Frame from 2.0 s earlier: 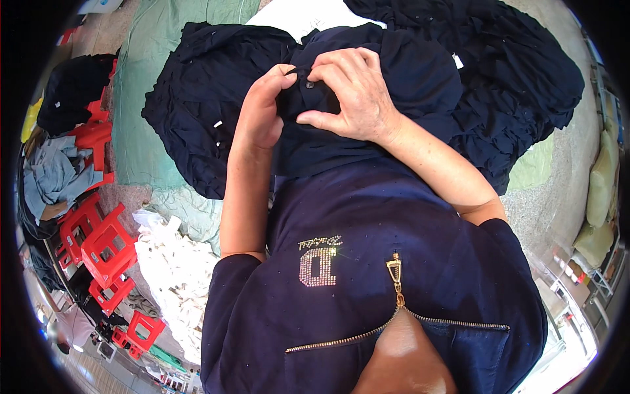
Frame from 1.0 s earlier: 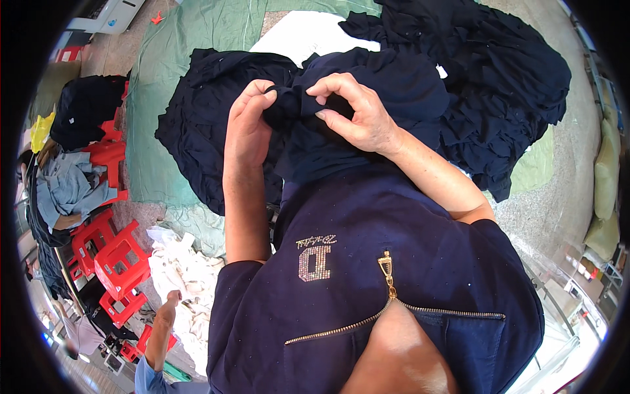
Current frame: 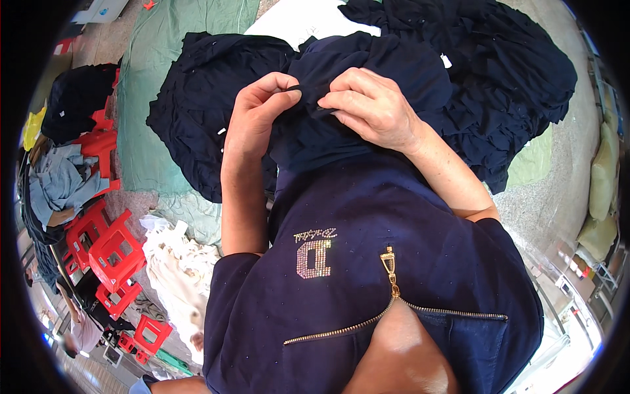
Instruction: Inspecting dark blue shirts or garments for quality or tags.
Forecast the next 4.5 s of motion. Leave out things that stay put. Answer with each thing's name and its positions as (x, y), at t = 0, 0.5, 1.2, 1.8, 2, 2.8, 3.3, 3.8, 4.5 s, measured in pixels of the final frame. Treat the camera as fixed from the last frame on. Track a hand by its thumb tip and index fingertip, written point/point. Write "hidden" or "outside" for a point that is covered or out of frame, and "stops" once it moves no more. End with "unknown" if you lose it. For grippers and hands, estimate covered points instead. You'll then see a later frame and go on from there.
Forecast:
left hand: (297, 94)/(299, 91) (308, 101)/(313, 99) (314, 104)/(313, 97) (319, 108)/(314, 97) (319, 107)/(315, 95) (316, 98)/(318, 88) (283, 75)/(283, 71) (325, 123)/(318, 120) (312, 120)/(318, 115)
right hand: (334, 110)/(330, 104) (329, 114)/(329, 110) (324, 107)/(330, 109) (326, 105)/(328, 95) (329, 105)/(329, 93) (335, 100)/(339, 92) (334, 67)/(324, 61) (352, 78)/(349, 75) (361, 137)/(342, 135)

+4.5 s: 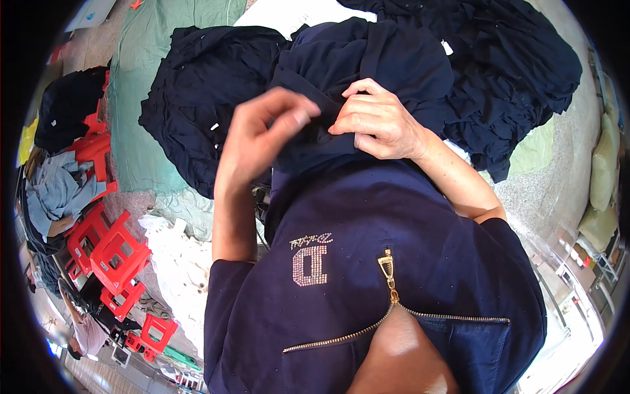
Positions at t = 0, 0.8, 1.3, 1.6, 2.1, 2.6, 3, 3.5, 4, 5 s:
left hand: (305, 116)/(311, 110) (306, 100)/(310, 99) (316, 89)/(323, 91) (321, 88)/(329, 94) (326, 92)/(327, 95) (329, 111)/(323, 95) (327, 105)/(327, 89) (321, 90)/(322, 81) (282, 62)/(284, 62) (272, 153)/(265, 150)
right hand: (358, 130)/(338, 130) (360, 118)/(345, 113) (353, 126)/(336, 120) (354, 113)/(344, 107) (352, 113)/(344, 107) (349, 109)/(343, 103) (353, 106)/(346, 93) (352, 101)/(348, 87) (362, 72)/(346, 60) (347, 116)/(345, 115)

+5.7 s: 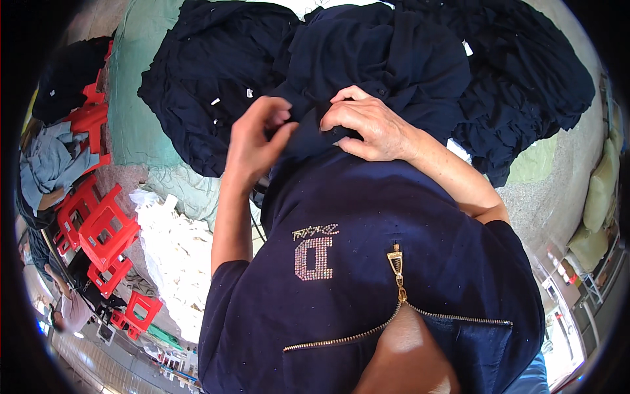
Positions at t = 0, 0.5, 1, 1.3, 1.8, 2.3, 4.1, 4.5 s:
dark navy button-up shirt: (364, 77) (367, 77) (364, 77) (366, 74) (370, 75) (370, 76) hidden (516, 95)
dark navy button-up shirt: hidden hidden hidden hidden hidden hidden (362, 54) (390, 59)
left hand: (289, 127)/(286, 111) (298, 106)/(299, 99) (318, 86)/(315, 83) (317, 75)/(320, 72) (322, 90)/(325, 87) (327, 101)/(326, 87) (307, 76)/(325, 40) (388, 106)/(393, 97)
right hand: (341, 137)/(323, 127) (337, 128)/(330, 124) (346, 105)/(341, 99) (340, 112)/(338, 108) (342, 104)/(336, 97) (342, 99)/(344, 92) unknown

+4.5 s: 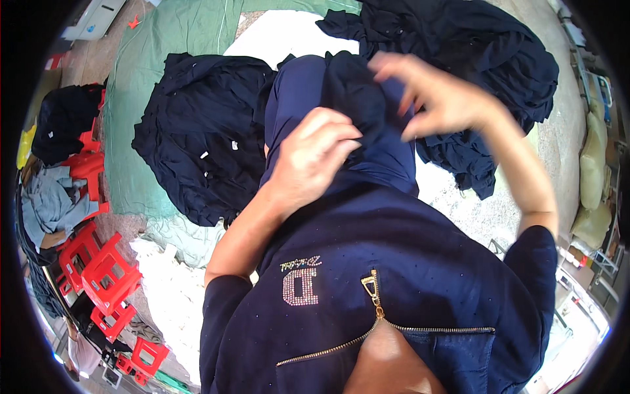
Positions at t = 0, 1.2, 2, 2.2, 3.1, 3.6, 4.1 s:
dark navy button-up shirt: (352, 100) (404, 99) (340, 128) (327, 122) (347, 122) (339, 127) (344, 127)
right hand: (415, 110)/(389, 65) (581, 159)/(581, 141) (372, 157)/(367, 112) (358, 154)/(373, 111) (449, 160)/(450, 141) (400, 134)/(408, 133) (467, 97)/(467, 87)

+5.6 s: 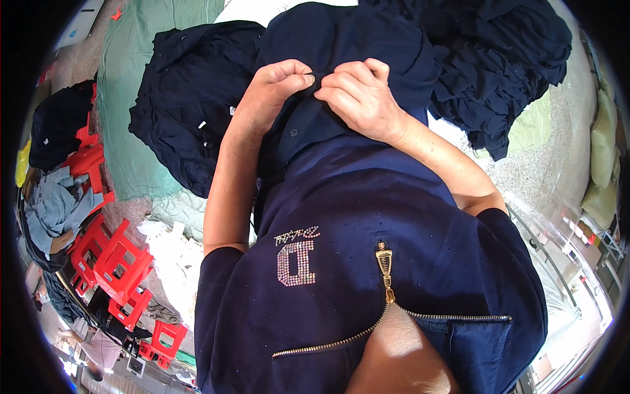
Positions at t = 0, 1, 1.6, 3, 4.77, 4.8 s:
left hand: (309, 76)/(313, 80) (319, 98)/(315, 88) (317, 89)/(316, 81) (294, 80)/(297, 79) (295, 82)/(295, 74) (289, 80)/(289, 72)
right hand: (328, 98)/(323, 94) (329, 91)/(328, 87) (334, 89)/(337, 83) (310, 88)/(313, 84) (325, 77)/(323, 69) (327, 74)/(321, 65)

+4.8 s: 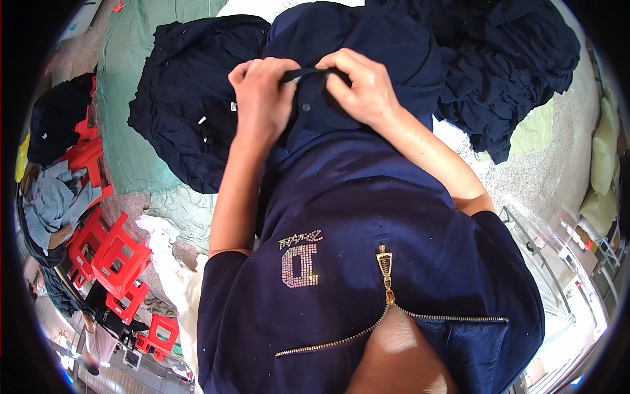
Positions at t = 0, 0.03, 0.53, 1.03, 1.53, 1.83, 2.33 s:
left hand: (299, 81)/(299, 73) (293, 79)/(293, 70) (253, 69)/(258, 63) (273, 66)/(276, 63) (293, 88)/(297, 84) (301, 103)/(299, 90) (298, 101)/(295, 91)
right hand: (330, 77)/(328, 69) (332, 74)/(326, 65) (312, 101)/(296, 102) (310, 90)/(298, 86) (306, 95)/(312, 94) (307, 101)/(309, 96) (306, 99)/(311, 91)

